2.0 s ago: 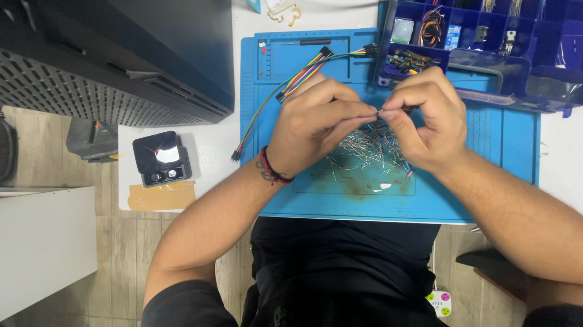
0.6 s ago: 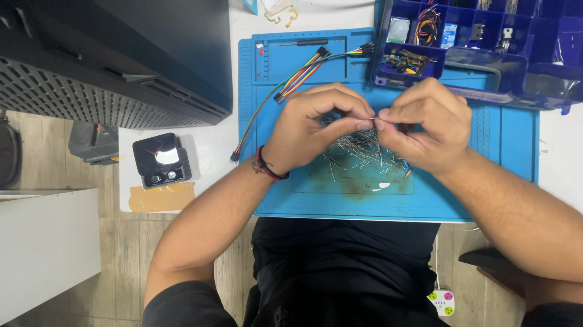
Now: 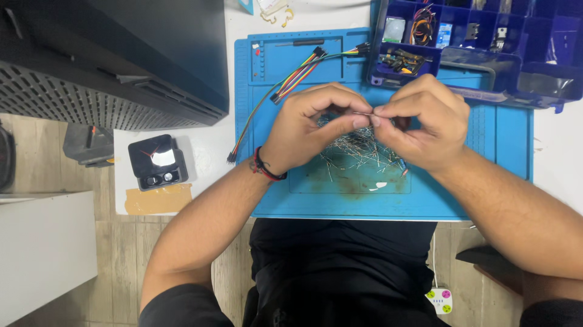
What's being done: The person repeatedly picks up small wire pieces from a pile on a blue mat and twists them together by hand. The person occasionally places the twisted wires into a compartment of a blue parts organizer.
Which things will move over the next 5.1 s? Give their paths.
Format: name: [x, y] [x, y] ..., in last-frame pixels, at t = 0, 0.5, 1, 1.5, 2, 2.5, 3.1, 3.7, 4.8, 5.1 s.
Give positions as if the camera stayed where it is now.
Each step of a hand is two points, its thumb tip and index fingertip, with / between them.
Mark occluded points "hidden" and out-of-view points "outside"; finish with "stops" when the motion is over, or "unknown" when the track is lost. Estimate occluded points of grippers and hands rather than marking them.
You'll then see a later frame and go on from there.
left hand: [368, 123]/[369, 111] [363, 114]/[367, 108] [361, 111]/[365, 101] [357, 112]/[359, 104] [362, 118]/[362, 116] [351, 101]/[350, 69] [298, 96]/[320, 99] [351, 98]/[361, 86] [328, 98]/[325, 110] [342, 103]/[333, 112]
right hand: [369, 109]/[378, 110] [368, 103]/[372, 103] [368, 104]/[374, 103] [366, 108]/[372, 105] [375, 111]/[379, 112] outside/[509, 8] [507, 9]/outside [434, 64]/[427, 63] [393, 93]/[385, 92] [363, 124]/[368, 99]

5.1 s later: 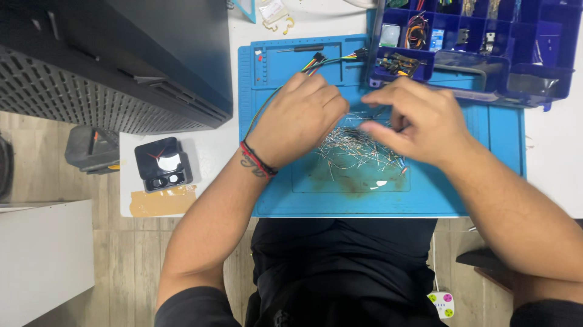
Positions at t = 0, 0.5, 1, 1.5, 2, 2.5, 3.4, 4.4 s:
small resistor with wire leads: hidden [353, 115] [366, 114] [368, 114] [367, 116] [369, 113] [368, 115] [373, 113]
left hand: [341, 105]/[333, 114] [348, 108]/[341, 108] [363, 115]/[359, 111] [362, 113]/[362, 109] [363, 116]/[363, 111] [363, 113]/[366, 107] [363, 114]/[367, 112] [364, 115]/[360, 106]
right hand: [361, 125]/[365, 101] [362, 116]/[365, 114] [369, 109]/[371, 111] [371, 104]/[373, 109] [371, 109]/[374, 113] [374, 109]/[374, 110] [373, 112]/[373, 109] [381, 108]/[382, 108]

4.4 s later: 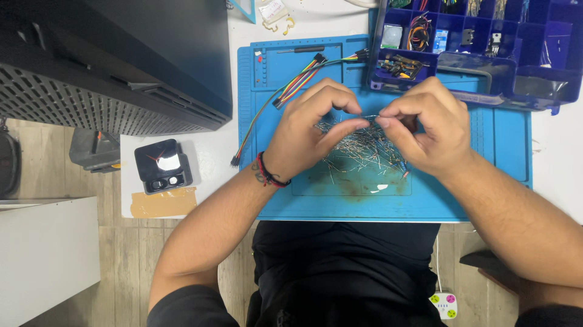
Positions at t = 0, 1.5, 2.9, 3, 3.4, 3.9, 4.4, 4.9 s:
small resistor with wire leads: [373, 116] [371, 130] [367, 115] [368, 111] [373, 119] stops
left hand: [364, 120]/[359, 111] [365, 128]/[363, 128] [361, 110]/[364, 104] [362, 114]/[366, 105] [369, 125]/[374, 115] [366, 121]/[368, 117] stops
right hand: [382, 112]/[383, 112] [373, 125]/[373, 124] [362, 118]/[370, 116] [370, 114]/[378, 108] [375, 114]/[375, 112] [380, 119]/[385, 116] stops

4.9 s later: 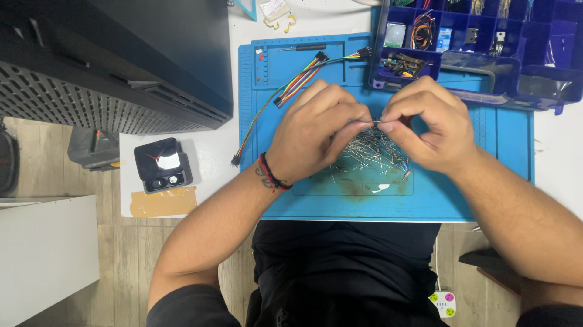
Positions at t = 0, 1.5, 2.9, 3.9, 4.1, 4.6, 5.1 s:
left hand: [366, 121]/[371, 117] [368, 123]/[373, 120] [349, 117]/[367, 111] [356, 114]/[359, 117] [365, 119]/[363, 119] [371, 123]/[371, 118] [365, 120]/[372, 117]
right hand: [381, 119]/[385, 119] [379, 116]/[380, 122] [452, 41]/[439, 31] [400, 94]/[399, 84] [374, 136]/[385, 100] [387, 115]/[388, 115] [386, 112]/[384, 115]

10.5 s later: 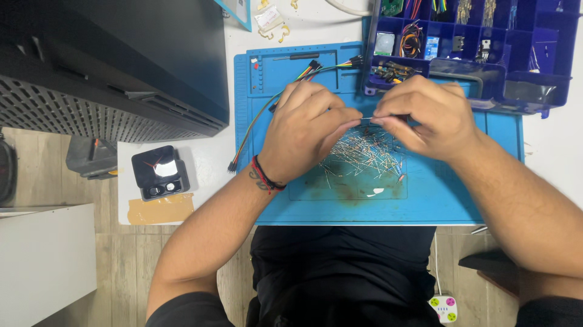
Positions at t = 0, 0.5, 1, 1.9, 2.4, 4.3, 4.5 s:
left hand: [355, 120]/[357, 118] [360, 123]/[363, 120] [350, 107]/[346, 82] [334, 148]/[347, 112] [336, 149]/[334, 141] [348, 145]/[344, 142] [347, 151]/[349, 135]
right hand: [375, 115]/[377, 115] [381, 112]/[379, 119] [525, 1]/[521, 14] [507, 25]/[516, 50] [366, 143]/[365, 124] unknown

